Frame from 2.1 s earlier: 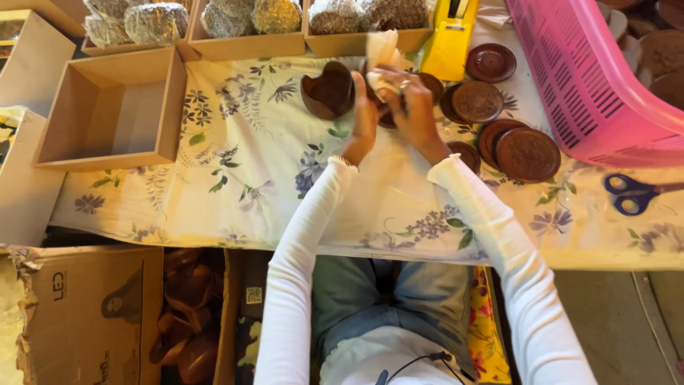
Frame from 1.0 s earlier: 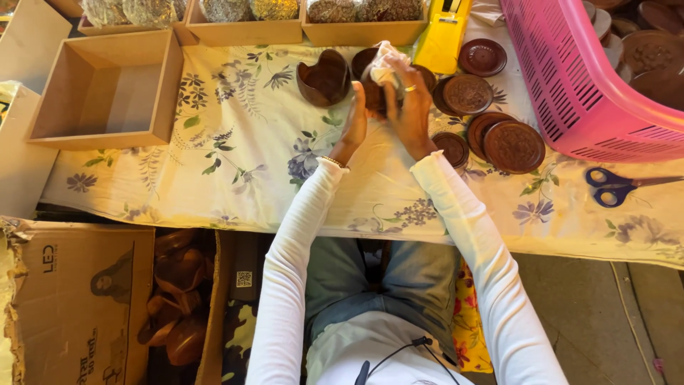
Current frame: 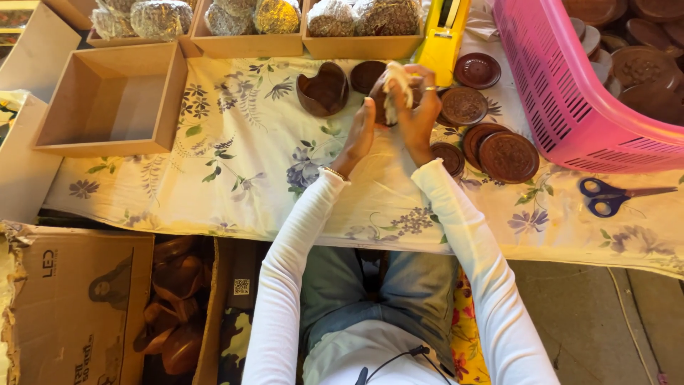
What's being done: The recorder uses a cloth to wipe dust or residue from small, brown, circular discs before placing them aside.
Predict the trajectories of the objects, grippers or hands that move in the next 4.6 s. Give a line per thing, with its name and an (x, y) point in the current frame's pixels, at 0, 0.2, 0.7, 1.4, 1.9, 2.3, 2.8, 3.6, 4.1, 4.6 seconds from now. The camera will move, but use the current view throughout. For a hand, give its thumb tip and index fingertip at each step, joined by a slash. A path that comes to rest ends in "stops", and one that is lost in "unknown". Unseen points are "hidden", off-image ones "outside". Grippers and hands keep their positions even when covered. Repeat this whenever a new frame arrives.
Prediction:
white wiping cloth: (397, 86) (384, 92) (391, 99) (374, 107) (371, 106) (375, 102) (385, 98) (378, 97) (365, 106) (377, 100)
small brown wooden disc: (384, 101) (374, 97) (376, 92) (367, 85) (362, 82) (367, 83) (373, 89) (372, 84) (371, 88) (366, 85)
left hand: (367, 99)/(382, 81) (359, 97)/(376, 68) (367, 100)/(379, 70) (349, 90)/(376, 82) (339, 85)/(364, 70) (351, 90)/(371, 80) (362, 93)/(380, 70) (360, 94)/(379, 86) (345, 93)/(368, 97) (366, 90)/(366, 73)
right hand: (393, 80)/(406, 69) (383, 92)/(389, 85) (388, 89)/(394, 83) (368, 109)/(372, 99) (364, 110)/(371, 95) (375, 103)/(381, 93) (383, 96)/(391, 85) (376, 100)/(387, 86) (360, 115)/(368, 97) (377, 102)/(381, 87)

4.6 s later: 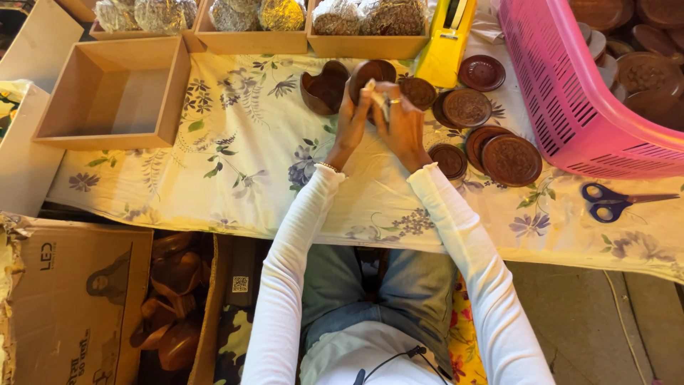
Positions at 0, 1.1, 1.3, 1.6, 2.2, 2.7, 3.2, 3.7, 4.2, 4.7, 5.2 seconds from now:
white wiping cloth: (377, 99) (390, 84) (399, 92) (405, 92) (401, 93) (373, 103) (399, 83) (393, 84) (384, 87) (367, 112) (397, 101)
small brown wooden disc: (366, 84) (386, 105) (400, 108) (400, 109) (398, 107) (363, 88) (381, 108) (390, 112) (371, 99) (361, 96) (384, 101)
left hand: (365, 90)/(366, 73) (377, 109)/(382, 92) (385, 113)/(398, 94) (396, 114)/(397, 94) (386, 112)/(398, 92) (361, 90)/(355, 57) (354, 91)/(394, 78) (373, 99)/(393, 91) (349, 84)/(378, 66) (336, 86)/(365, 65) (363, 89)/(391, 72)
right hand: (377, 102)/(380, 86) (392, 104)/(381, 85) (440, 78)/(401, 82) (415, 80)/(410, 83) (428, 82)/(395, 75) (373, 120)/(374, 86) (393, 94)/(392, 69) (400, 90)/(398, 76) (391, 100)/(387, 84) (371, 124)/(366, 114) (398, 103)/(403, 85)

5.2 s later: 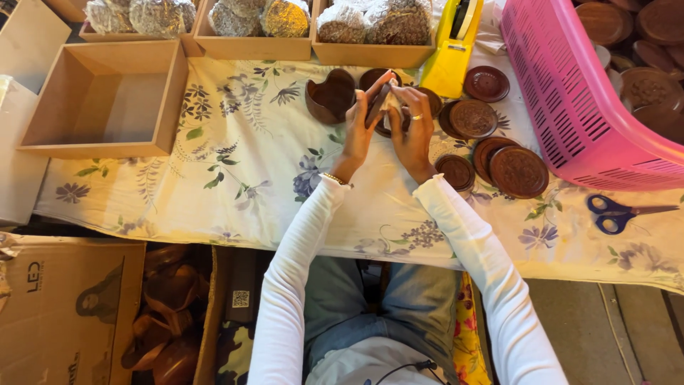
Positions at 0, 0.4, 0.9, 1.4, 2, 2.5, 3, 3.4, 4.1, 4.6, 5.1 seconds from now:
white wiping cloth: (391, 105) (383, 96) (395, 87) (369, 102) (368, 100) (389, 101) (389, 116) (379, 109) (400, 96) (391, 103) (399, 95)
small brown wooden disc: (377, 104) (376, 109) (377, 108) (364, 113) (364, 102) (364, 91) (380, 132) (359, 89) (378, 109) (375, 120) (379, 114)
left hand: (357, 91)/(384, 75) (361, 90)/(394, 79) (353, 93)/(388, 90) (352, 95)/(377, 106) (371, 104)/(372, 77) (364, 89)/(362, 76) (378, 109)/(387, 108) (344, 83)/(354, 80) (376, 98)/(374, 102) (379, 107)/(380, 100) (380, 112)/(379, 100)
right hand: (391, 106)/(397, 88) (390, 109)/(387, 98) (401, 96)/(396, 79) (380, 109)/(369, 100) (382, 112)/(371, 101) (400, 98)/(401, 81) (391, 101)/(385, 83) (382, 103)/(387, 78) (401, 94)/(405, 78) (392, 100)/(393, 87) (399, 95)/(403, 78)

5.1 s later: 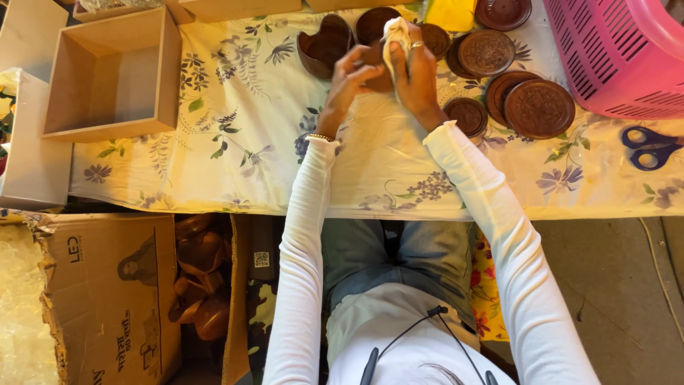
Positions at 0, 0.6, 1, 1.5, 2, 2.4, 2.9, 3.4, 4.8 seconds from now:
white wiping cloth: (395, 42) (398, 47) (392, 53) (399, 79) (373, 62) (384, 70) (395, 71) (382, 67) (371, 34)
small brown wooden disc: (377, 67) (375, 42) (376, 61) (379, 85) (363, 49) (372, 76) (380, 91) (368, 77) (359, 65)
left hand: (378, 66)/(378, 51) (360, 49)/(365, 53) (368, 53)/(375, 58) (374, 74)/(374, 68) (354, 47)/(363, 54) (365, 57)/(376, 65) (383, 74)/(380, 88) (365, 53)/(375, 65) (340, 45)/(367, 35)
right hand: (394, 42)/(398, 21) (403, 45)/(392, 48) (393, 45)/(390, 16) (393, 48)/(370, 51) (367, 60)/(378, 26) (377, 53)/(368, 47) (382, 48)/(380, 56) (377, 48)/(373, 41) (354, 68)/(350, 26)

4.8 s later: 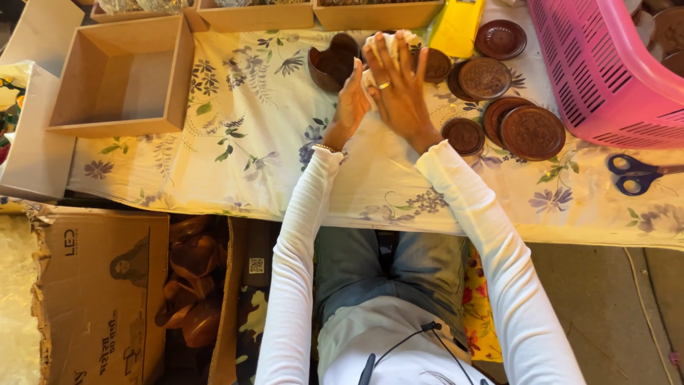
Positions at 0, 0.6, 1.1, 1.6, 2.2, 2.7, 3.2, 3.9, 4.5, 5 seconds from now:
white wiping cloth: (387, 53) (430, 62) (425, 63) (427, 56) (406, 75) (393, 55) (398, 78) (386, 84) (406, 71) (403, 56)
small brown wooden disc: (372, 81) (343, 61) (336, 63) stops
small brown wooden disc: hidden (388, 79) (388, 79) (391, 79) (399, 91) (379, 84) (392, 93) (393, 86) (394, 78) (388, 92)
left hand: (356, 61)/(381, 54) (341, 61)/(346, 42) (350, 74)/(344, 80) (387, 96)/(394, 71) (384, 76)/(397, 76) (357, 70)/(380, 68) (377, 81)/(397, 82) (355, 67)/(393, 76) (396, 90)/(395, 63) (390, 100)/(397, 75)
right hand: (369, 84)/(368, 45) (437, 44)/(440, 30) (431, 47)/(432, 35) (432, 43)/(447, 10) (403, 63)/(407, 50) (371, 83)/(379, 50) (395, 61)/(405, 60) (368, 91)/(386, 64) (403, 58)/(410, 48) (395, 77)/(389, 57)

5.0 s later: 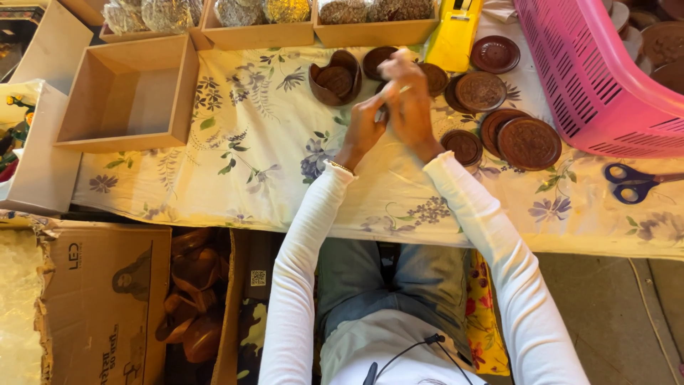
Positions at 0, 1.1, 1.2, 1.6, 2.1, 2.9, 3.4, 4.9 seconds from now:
white wiping cloth: (398, 67) (396, 79) (393, 87) (389, 80) (383, 85) (424, 31) (378, 77) (390, 76)
small brown wooden disc: (385, 102) (387, 103) (393, 102) (385, 98) (396, 97) (398, 67) (371, 111) (385, 118)
left hand: (387, 110)/(393, 86) (382, 112)/(389, 90) (389, 113)/(397, 92) (382, 109)/(385, 91) (386, 114)/(399, 90) (377, 60)/(407, 50) (345, 94)/(383, 91) (354, 100)/(392, 100)
right hand: (390, 87)/(384, 68) (397, 81)/(394, 66) (417, 76)/(394, 75) (403, 76)/(383, 80) (415, 72)/(393, 77) (421, 54)/(420, 22) (359, 110)/(364, 100) (385, 73)/(393, 68)

